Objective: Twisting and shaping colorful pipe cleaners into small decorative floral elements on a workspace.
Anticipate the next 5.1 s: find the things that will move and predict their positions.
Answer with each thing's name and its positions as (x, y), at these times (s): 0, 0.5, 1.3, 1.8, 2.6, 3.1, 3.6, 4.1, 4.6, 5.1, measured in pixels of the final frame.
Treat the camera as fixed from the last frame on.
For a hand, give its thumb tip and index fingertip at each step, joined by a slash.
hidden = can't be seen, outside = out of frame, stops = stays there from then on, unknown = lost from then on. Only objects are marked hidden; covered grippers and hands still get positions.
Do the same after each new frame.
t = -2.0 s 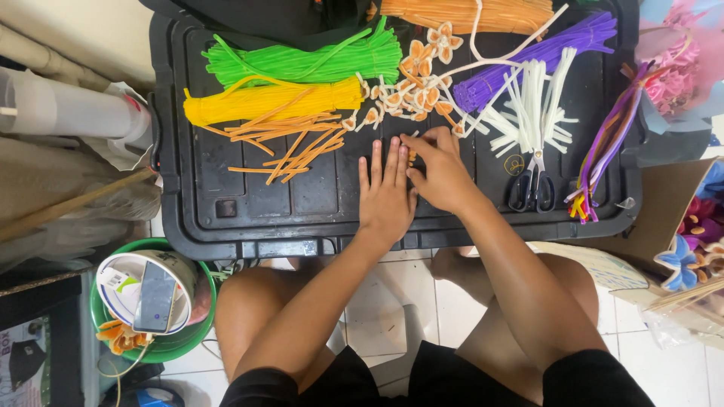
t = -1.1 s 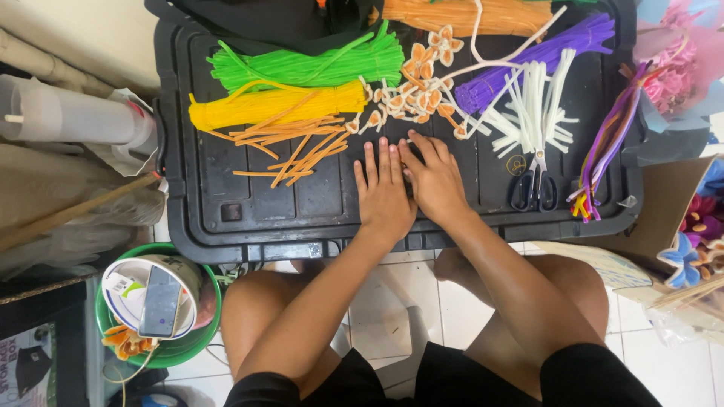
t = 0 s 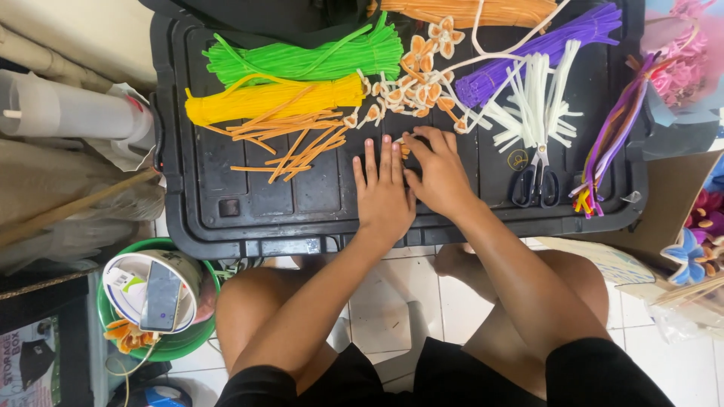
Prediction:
orange and white pipe cleaner petal: (405, 150) (404, 153) (404, 156) hidden hidden (407, 171) (401, 166) (405, 159) stops
left hand: (411, 190)/(394, 145) (417, 189)/(393, 146) (418, 200)/(394, 146) (410, 196)/(394, 142) (404, 202)/(392, 142) (404, 174)/(406, 162) (400, 167)/(400, 165) (398, 150)/(399, 146) (389, 148)/(393, 151) (395, 151)/(397, 157)
right hand: (409, 172)/(407, 136) (408, 159)/(405, 154) (410, 166)/(402, 148) (405, 156)/(401, 150) (406, 150)/(404, 155) (410, 167)/(409, 168) (410, 165)/(407, 167) (419, 142)/(415, 150) (415, 142)/(409, 153) (418, 138)/(414, 142)

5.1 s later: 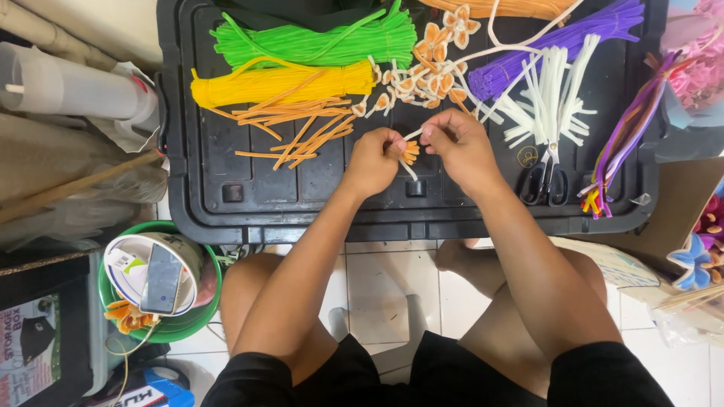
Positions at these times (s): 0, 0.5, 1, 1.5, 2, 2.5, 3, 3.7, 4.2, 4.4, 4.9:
orange and white pipe cleaner petal: (411, 150) (409, 150) (407, 147) (408, 147) (410, 138) (403, 119) (407, 115) (405, 122) (425, 121) (418, 124) (406, 136)
left hand: (402, 141)/(404, 148) (402, 140)/(401, 147) (402, 131)/(400, 135) (406, 129)/(402, 132) (406, 124)/(404, 126) (396, 117)/(398, 116) (398, 113)/(399, 112) (397, 119)/(395, 113) (411, 179)/(418, 170) (419, 186)/(428, 183) (418, 193)/(425, 193)
right hand: (427, 129)/(423, 133) (419, 132)/(414, 127) (418, 141)/(411, 145) (415, 135)/(405, 150) (418, 130)/(410, 138) (411, 118)/(402, 118) (412, 115)/(401, 112) (414, 110)/(406, 108) (434, 108)/(427, 107) (426, 115)/(419, 114) (412, 128)/(407, 126)

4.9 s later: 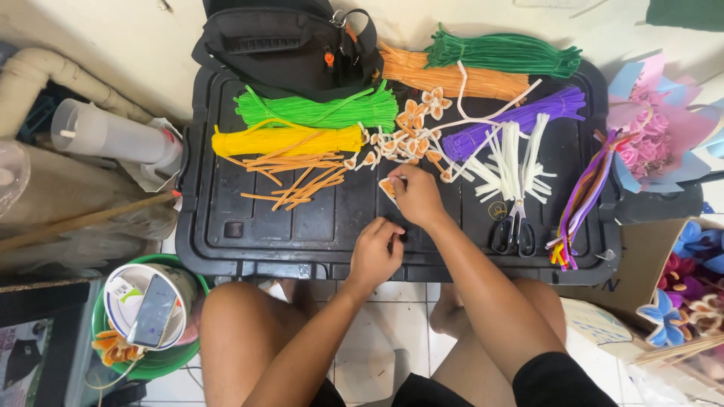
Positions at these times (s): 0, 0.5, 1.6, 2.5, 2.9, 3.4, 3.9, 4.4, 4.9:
orange and white pipe cleaner petal: (388, 187) (392, 202) (391, 229) (382, 230) (382, 230) (388, 221) (388, 217) (392, 217) (392, 223)
left hand: (396, 235)/(402, 235) (397, 239)/(402, 237) (386, 219)/(387, 219) (382, 228)/(382, 234) (383, 235)/(386, 240) (382, 226)/(383, 225) (382, 217)/(386, 220) (388, 219)/(390, 227) (388, 224)/(392, 229)
right hand: (393, 180)/(389, 178) (399, 191)/(392, 190) (388, 243)/(392, 211) (387, 241)/(396, 223) (393, 236)/(389, 232) (404, 224)/(396, 218) (396, 219)/(393, 215) stops

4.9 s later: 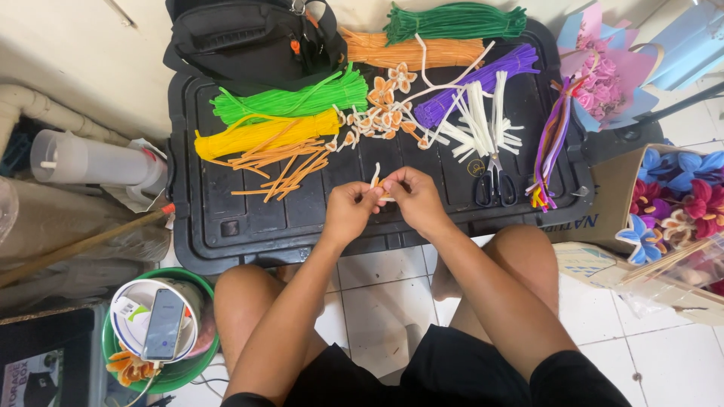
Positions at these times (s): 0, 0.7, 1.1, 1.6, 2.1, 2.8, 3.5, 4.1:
left hand: (377, 192)/(381, 196) (379, 189)/(380, 192) (375, 186)/(377, 192) (371, 192)/(373, 175) (380, 204)/(374, 177) (389, 213)/(382, 180) (393, 212)/(381, 177) (394, 212)/(380, 174)

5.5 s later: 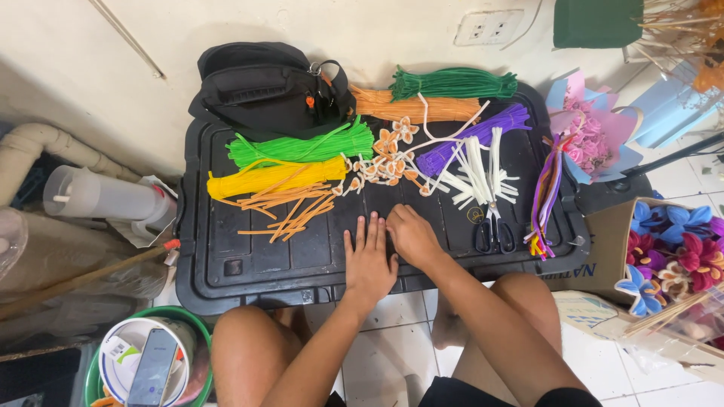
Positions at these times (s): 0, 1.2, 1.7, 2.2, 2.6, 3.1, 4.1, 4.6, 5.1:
orange and white pipe cleaner petal: hidden (379, 249) (379, 240) (380, 234) (381, 228) (383, 221) (373, 231) (382, 232) (389, 238)
left hand: (396, 256)/(382, 221) (375, 241)/(378, 238) (376, 241)/(380, 253) (375, 245)/(379, 257) (375, 240)/(375, 249) (373, 225)/(379, 231) (359, 226)/(368, 225) (376, 234)/(382, 241) (377, 239)/(383, 250)
right hand: (388, 224)/(393, 228) (384, 243)/(393, 244) (384, 241)/(386, 243) (381, 244)/(386, 249) (381, 239)/(387, 246) (389, 222)/(388, 215) (384, 226)/(384, 234) (384, 228)/(385, 236) (388, 229)/(392, 236)

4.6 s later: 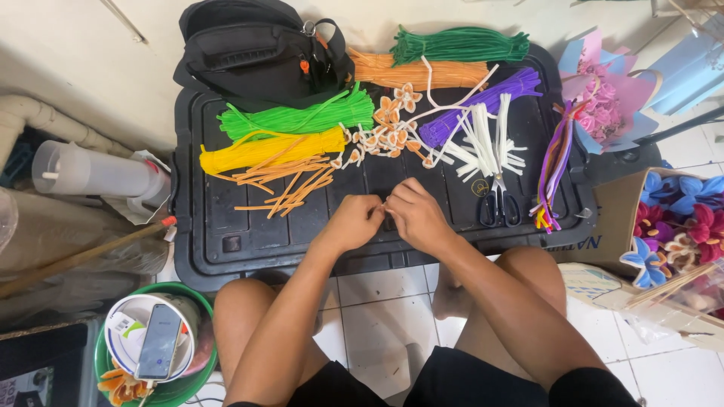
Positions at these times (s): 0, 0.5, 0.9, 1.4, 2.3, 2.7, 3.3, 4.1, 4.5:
orange and white pipe cleaner petal: (385, 207) (392, 214) (390, 215) (398, 211) (382, 199) (385, 208) (394, 218) (394, 212) (391, 207)
left hand: (379, 209)/(384, 216) (380, 214)/(386, 225) (389, 216)/(383, 229) (391, 212)/(399, 219) (380, 198)/(384, 201) (389, 207)/(391, 208) (392, 221)/(396, 228) (388, 216)/(393, 223) (391, 210)/(395, 220)
right hand: (387, 203)/(388, 211) (392, 204)/(395, 211) (394, 207)/(387, 221) (397, 212)/(394, 224) (389, 207)/(385, 200) (391, 208)/(386, 209) (401, 214)/(400, 215) (397, 206)/(395, 210) (399, 199)/(397, 198)

